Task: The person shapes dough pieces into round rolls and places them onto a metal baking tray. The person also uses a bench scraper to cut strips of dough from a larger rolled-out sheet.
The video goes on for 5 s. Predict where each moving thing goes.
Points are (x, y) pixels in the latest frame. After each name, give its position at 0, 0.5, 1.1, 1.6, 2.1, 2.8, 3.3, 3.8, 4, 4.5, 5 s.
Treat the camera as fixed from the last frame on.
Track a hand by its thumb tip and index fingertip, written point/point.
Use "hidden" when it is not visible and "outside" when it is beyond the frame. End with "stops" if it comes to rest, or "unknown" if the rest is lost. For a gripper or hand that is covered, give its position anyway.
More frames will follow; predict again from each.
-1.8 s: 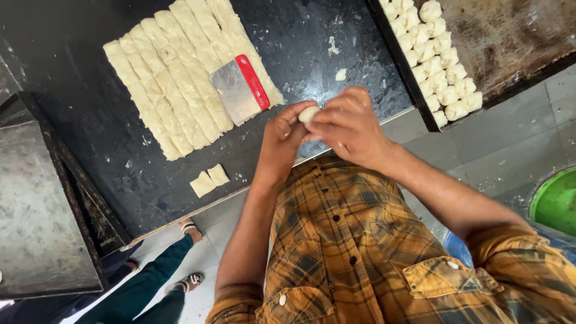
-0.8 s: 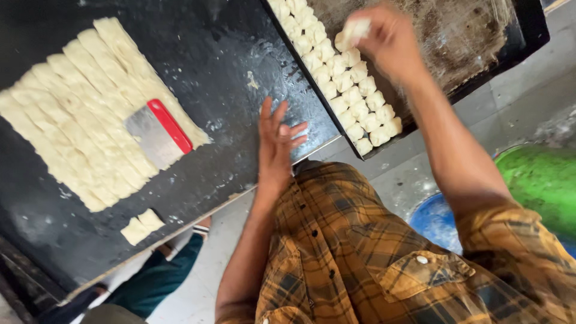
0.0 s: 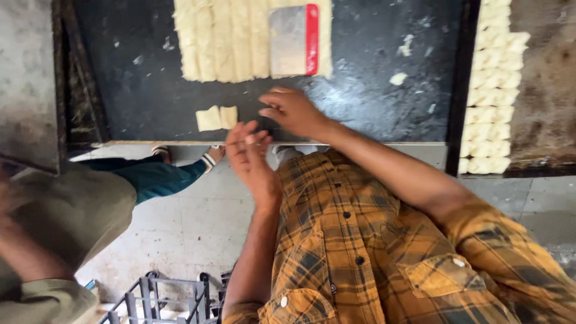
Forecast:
small dough piece: (229, 117) (250, 129) (267, 102) (259, 96) (278, 91) (271, 97) (240, 82) (239, 81) (257, 81) (410, 80) (520, 25)
tiny dough scrap: (398, 79) (398, 79) (316, 68) hidden hidden hidden hidden hidden hidden hidden hidden
left hand: (249, 139)/(242, 127) (246, 133)/(252, 125) (268, 103)/(267, 97) (260, 95)/(259, 86) (279, 97)/(283, 79) (267, 101)/(278, 85) (238, 87)/(244, 72) (233, 78)/(249, 66) (254, 90)/(270, 74) (365, 84)/(372, 63) (340, 95)/(350, 88)
right hand: (265, 110)/(265, 95) (259, 140)/(256, 131) (320, 71)/(316, 64) (314, 75)/(309, 66) (292, 100)/(285, 88) (271, 113)/(266, 98) (254, 81)/(249, 67) (238, 104)/(231, 90) (251, 89)/(256, 48) (420, 83)/(423, 65) (524, 28)/(541, 6)

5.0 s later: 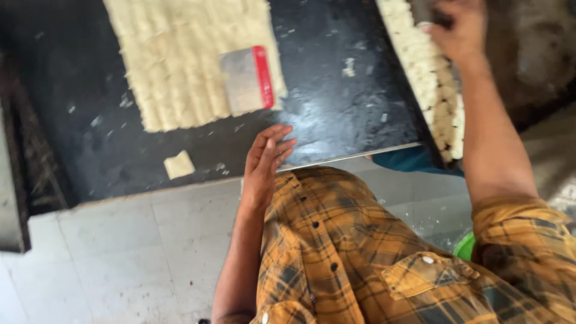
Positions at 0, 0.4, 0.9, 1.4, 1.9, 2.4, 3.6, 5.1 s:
small dough piece: (179, 165) (179, 165) (187, 161) (182, 163) (159, 153) (152, 156) (188, 146) (177, 119)
left hand: (269, 140)/(280, 128) (90, 189)/(95, 175) (140, 173)/(153, 159) (143, 177)/(111, 135) (106, 158)/(120, 147) (108, 167)/(98, 147) (149, 149)/(160, 134) (105, 125)/(135, 104)
right hand: (429, 28)/(436, 7) (197, 154)/(186, 138) (151, 175)/(146, 158) (143, 157)/(138, 152) (121, 178)/(103, 168) (118, 152)/(115, 142) (160, 159)/(149, 146) (131, 125)/(99, 90)

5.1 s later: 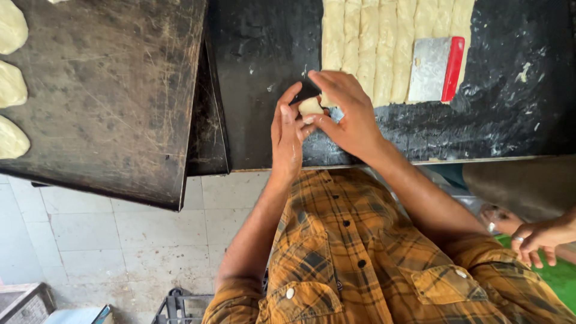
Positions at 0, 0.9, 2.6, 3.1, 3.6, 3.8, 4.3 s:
small dough piece: (311, 108) (373, 3) hidden hidden hidden hidden hidden
long dough strip: hidden hidden (427, 39) (427, 39) (410, 42) (408, 48) (437, 51)
left hand: (282, 108)/(300, 90) (278, 107)/(283, 89) (351, 103)/(358, 98) (362, 126)/(369, 123) (328, 118)/(331, 113) (325, 115)/(330, 113) (402, 177)/(398, 168)
right hand: (316, 118)/(313, 80) (375, 10)/outside unknown

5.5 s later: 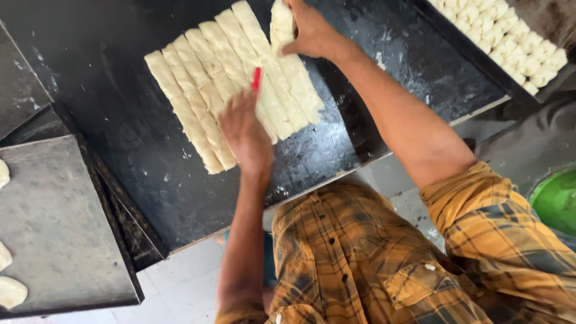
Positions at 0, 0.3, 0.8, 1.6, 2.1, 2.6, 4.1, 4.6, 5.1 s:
red-handled bench scraper: (256, 83) (216, 115) (196, 128) stops
long dough strip: (284, 40) (285, 60) (266, 174) (265, 206) (310, 176) (318, 155) (344, 136) (338, 129) (332, 135)
left hand: (252, 110)/(253, 88) (224, 140)/(186, 138) (221, 188)/(261, 160) (202, 217)/(258, 200) (232, 183)/(292, 179) (249, 159)/(297, 152) (225, 185)/(262, 176) (238, 197)/(228, 186) (214, 203)/(210, 192)
right hand: (282, 53)/(284, 8) (286, 91)/(285, 39) (281, 169)/(269, 160) (293, 180)/(298, 162) (375, 145)/(372, 134) (378, 144)/(384, 116) (287, 230)/(280, 176) (258, 240)/(244, 194) (243, 238)/(218, 205)

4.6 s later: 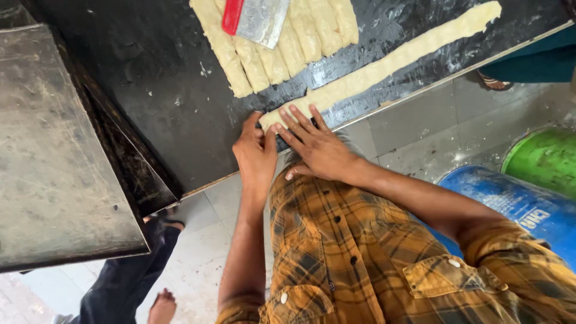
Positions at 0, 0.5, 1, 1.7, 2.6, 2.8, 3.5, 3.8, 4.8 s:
red-handled bench scraper: (256, 18) (256, 18) (252, 23) (302, 11) (516, 35) (501, 43) (473, 39) (439, 65) (365, 99)
long dough strip: (378, 70) (370, 77) (362, 88) stops
left hand: (270, 130)/(259, 117) (243, 134)/(238, 121) (244, 130)/(236, 121) (251, 120)/(246, 117) (255, 130)/(253, 131) (258, 132)/(256, 133) (263, 125)/(261, 127) (260, 125)/(258, 127) (253, 128)/(252, 129)
right hand: (288, 181)/(279, 126) (272, 178)/(250, 135) (273, 24)/outside (316, 6)/outside (503, 37)/outside (487, 51)/(518, 14) (450, 43)/(473, 14) (418, 67)/(437, 43) (362, 98)/(373, 75)

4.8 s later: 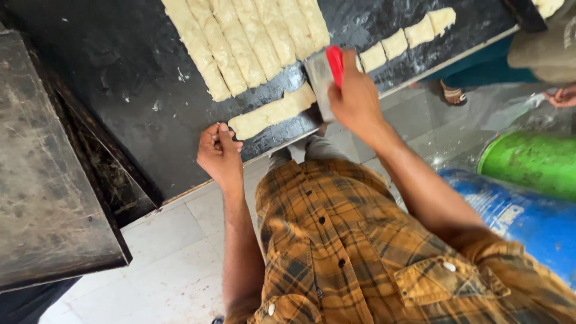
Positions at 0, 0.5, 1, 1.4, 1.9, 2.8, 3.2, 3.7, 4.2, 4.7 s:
red-handled bench scraper: (325, 79) (300, 100) (266, 122) (282, 106) outside stops
small dough piece: hidden hidden hidden (251, 132) (259, 129) (284, 108) (285, 110) (287, 107) (292, 98) (364, 80)
left hand: (224, 125)/(224, 126) (225, 126)/(226, 126) (239, 130)/(228, 126) (251, 134)/(237, 129) (259, 131)/(256, 119) (272, 112)/(273, 93) (281, 114)/(267, 83) (277, 115)/(286, 94) (297, 108)/(290, 88) (352, 86)/(360, 73)
right hand: (333, 87)/(341, 62) (308, 104)/(315, 79) (281, 120)/(284, 95) (292, 105)/(289, 72) (355, 25)/(354, 24) (307, 105)/(295, 85) (286, 99)/(278, 98) (289, 112)/(287, 92) (305, 99)/(298, 89) (364, 84)/(372, 50)

